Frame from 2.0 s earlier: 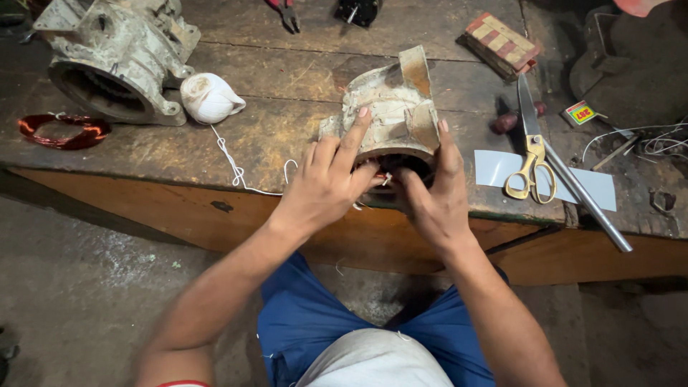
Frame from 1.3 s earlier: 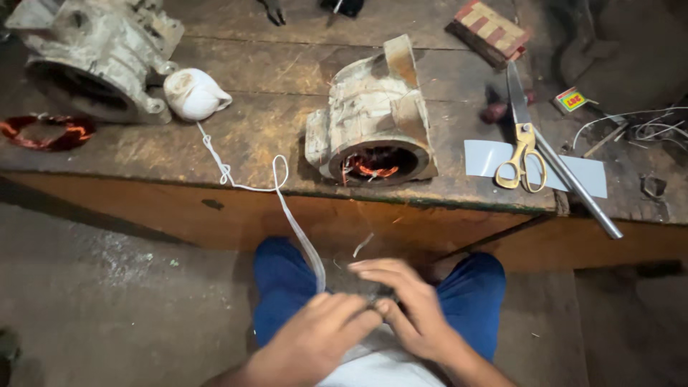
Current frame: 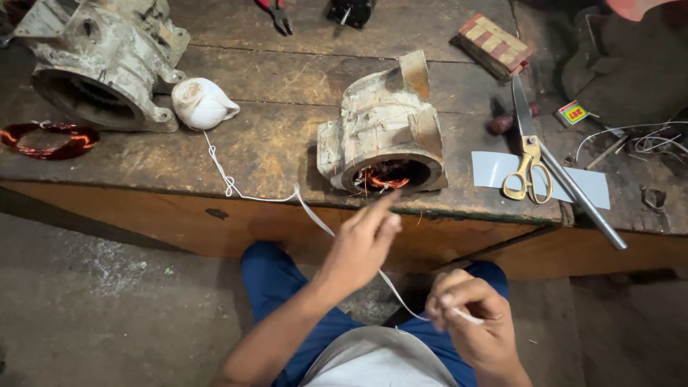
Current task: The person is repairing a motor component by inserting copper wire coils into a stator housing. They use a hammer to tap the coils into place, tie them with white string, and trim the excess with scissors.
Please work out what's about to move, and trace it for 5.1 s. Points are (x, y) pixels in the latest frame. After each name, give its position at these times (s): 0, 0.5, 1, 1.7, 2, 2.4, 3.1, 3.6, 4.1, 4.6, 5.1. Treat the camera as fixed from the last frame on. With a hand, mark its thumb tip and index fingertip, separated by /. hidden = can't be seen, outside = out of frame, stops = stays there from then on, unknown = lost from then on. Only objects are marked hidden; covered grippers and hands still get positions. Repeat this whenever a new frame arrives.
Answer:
white string: (312, 213) (293, 226) (282, 215) (282, 212) (281, 215) (295, 208) (282, 212) (282, 220) (282, 220) (279, 225) (281, 215)
left hand: (395, 219)/(395, 191) (382, 217)/(381, 203) (373, 208)/(367, 188) (371, 197)/(367, 187) (371, 209)/(367, 203) (377, 260)/(374, 253) (375, 216)/(373, 208) (367, 210)/(368, 194) (360, 201)/(367, 189) (363, 207)/(364, 192) (363, 199)/(366, 185)
right hand: (449, 306)/(441, 297) (432, 220)/(436, 213) (390, 182)/(404, 186) (395, 185)/(398, 182) (397, 203)/(401, 189) (386, 262)/(381, 253) (374, 247)/(372, 244) (398, 190)/(388, 170) (395, 189)/(384, 171) (391, 191)/(387, 181) (394, 190)/(389, 180)

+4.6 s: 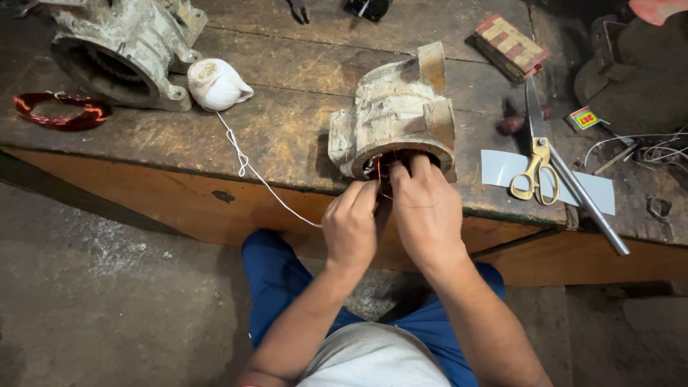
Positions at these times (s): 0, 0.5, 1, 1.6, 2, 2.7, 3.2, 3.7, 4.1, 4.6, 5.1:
white string: (288, 209) (291, 200) (298, 201) (297, 197) (296, 194) (287, 206) (286, 194) (287, 198) (286, 196) (280, 195) (275, 192)
left hand: (373, 197)/(375, 182) (374, 190)/(377, 176) (393, 201)/(388, 198) (373, 210)/(369, 194) (401, 202)/(397, 192) (388, 215)/(388, 220) (383, 210)/(371, 200) (381, 203)/(384, 190) (386, 190)/(384, 206) (360, 196)/(370, 191) (375, 200)/(382, 187)
right hand: (402, 184)/(399, 174) (406, 183)/(401, 172) (384, 224)/(393, 212) (377, 266)/(387, 265) (370, 248)/(371, 242) (414, 274)/(426, 273) (400, 198)/(409, 186) (411, 210)/(397, 189) (408, 201)/(407, 185) (450, 165)/(456, 157) (439, 212)/(445, 193)

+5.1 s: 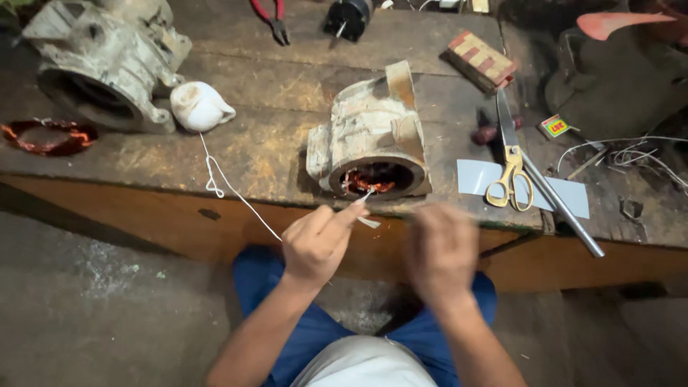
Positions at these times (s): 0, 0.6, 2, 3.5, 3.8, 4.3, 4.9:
white string: (255, 212) (260, 212) (267, 214) (220, 195) stops
gold-handled scissors: (512, 160) (525, 218) (383, 250) (562, 147) stops
red-tipped metal hammer: (539, 180) (539, 180) (539, 180) (542, 164) (547, 177) (407, 225) (418, 214)
left hand: (354, 215)/(359, 202) (352, 224)/(347, 217) (348, 209)/(347, 217) (377, 203)/(347, 122) (367, 218)/(341, 127) stops
right hand: (417, 224)/(421, 205) (528, 268)/(548, 257) (425, 279)/(387, 294) (553, 183)/(569, 185) (542, 222)/(552, 203) (438, 262)/(436, 232) (414, 248)/(420, 222)

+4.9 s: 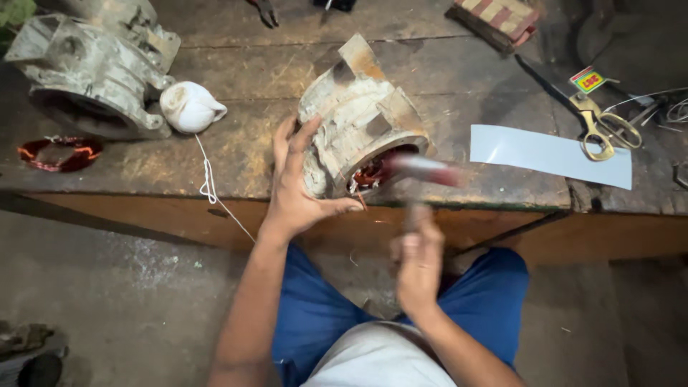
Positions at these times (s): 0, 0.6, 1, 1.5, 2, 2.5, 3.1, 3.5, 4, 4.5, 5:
stator housing with copper coils: (361, 124) (362, 130) (356, 132) (356, 131) (354, 127) (360, 127) (356, 133) (362, 132) (402, 146) (403, 146) (389, 158)
red-tipped metal hammer: (416, 204) (391, 213) (428, 223) (406, 210) (395, 209) (408, 224) (411, 211) (509, 253) (527, 265) (469, 264) (433, 246)
left hand: (360, 213)/(314, 124) (364, 209)/(314, 121) (360, 208)/(309, 125) (358, 209)/(309, 126) (357, 208)/(308, 126) (359, 208)/(311, 126) (307, 141)/(303, 75) (345, 128)/(306, 63) (421, 264)/(404, 190) (406, 169)/(404, 128) (415, 182)/(389, 137)
right hand: (415, 240)/(421, 210) (400, 246)/(404, 213) (421, 251)/(434, 222) (437, 246)/(425, 214) (437, 245)/(412, 214) (441, 239)/(414, 216) (442, 252)/(432, 216) (496, 278)/(521, 250) (511, 286)/(539, 258) (481, 295)/(489, 264) (471, 284)/(462, 258)

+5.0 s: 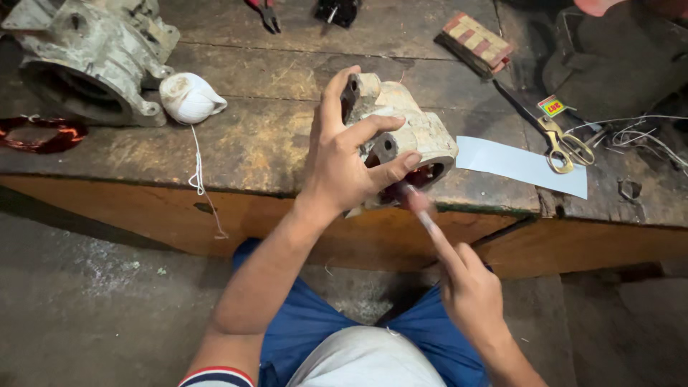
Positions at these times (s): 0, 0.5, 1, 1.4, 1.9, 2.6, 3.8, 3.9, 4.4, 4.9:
stator housing with copper coils: (396, 140) (397, 142) (401, 140) (401, 139) (401, 140) (400, 139) (401, 136) (403, 136) (400, 132) (349, 127)
red-tipped metal hammer: (429, 223) (425, 223) (429, 262) (446, 217) (439, 261) (441, 238) (439, 221) (430, 217) (491, 267) (539, 279)
left hand: (417, 162)/(395, 124) (419, 160)/(397, 123) (417, 166)/(397, 129) (419, 162)/(398, 125) (418, 164)/(396, 125) (416, 163)/(400, 126) (412, 157)/(397, 124) (417, 153)/(400, 119) (411, 156)/(385, 120) (356, 51)/(326, 11)
right hand: (455, 268)/(449, 242) (434, 260)/(435, 230) (451, 255)/(426, 255) (461, 248)/(436, 236) (454, 259)/(439, 257) (476, 245)/(448, 230) (438, 256)/(443, 224) (441, 253)/(441, 222) (491, 274)/(494, 271) (525, 306)/(552, 289)

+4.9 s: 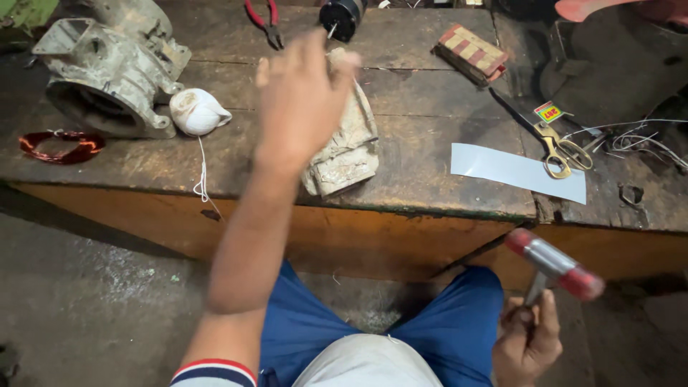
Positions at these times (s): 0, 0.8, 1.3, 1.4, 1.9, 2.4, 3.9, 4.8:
stator housing with copper coils: (339, 134) (332, 137) (329, 136) (326, 127) (323, 132) (337, 128) (304, 116) (308, 109)
red-tipped metal hammer: (537, 286) (405, 207) (406, 211) (459, 184) (478, 133) (484, 132) (482, 141) (482, 141)
left hand: (342, 63)/(314, 28) (363, 124)/(371, 100) (377, 119)/(372, 101) (378, 118)/(365, 101) (335, 76)/(342, 54) (381, 124)/(368, 121) (274, 143)/(276, 128) (333, 183)/(329, 161)
right hand: (524, 314)/(549, 296) (400, 244)/(409, 212) (408, 240)/(414, 208) (458, 237)/(465, 194) (497, 160)/(491, 140) (500, 166)/(488, 139) (350, 133)/(364, 117) (359, 170)/(340, 141)

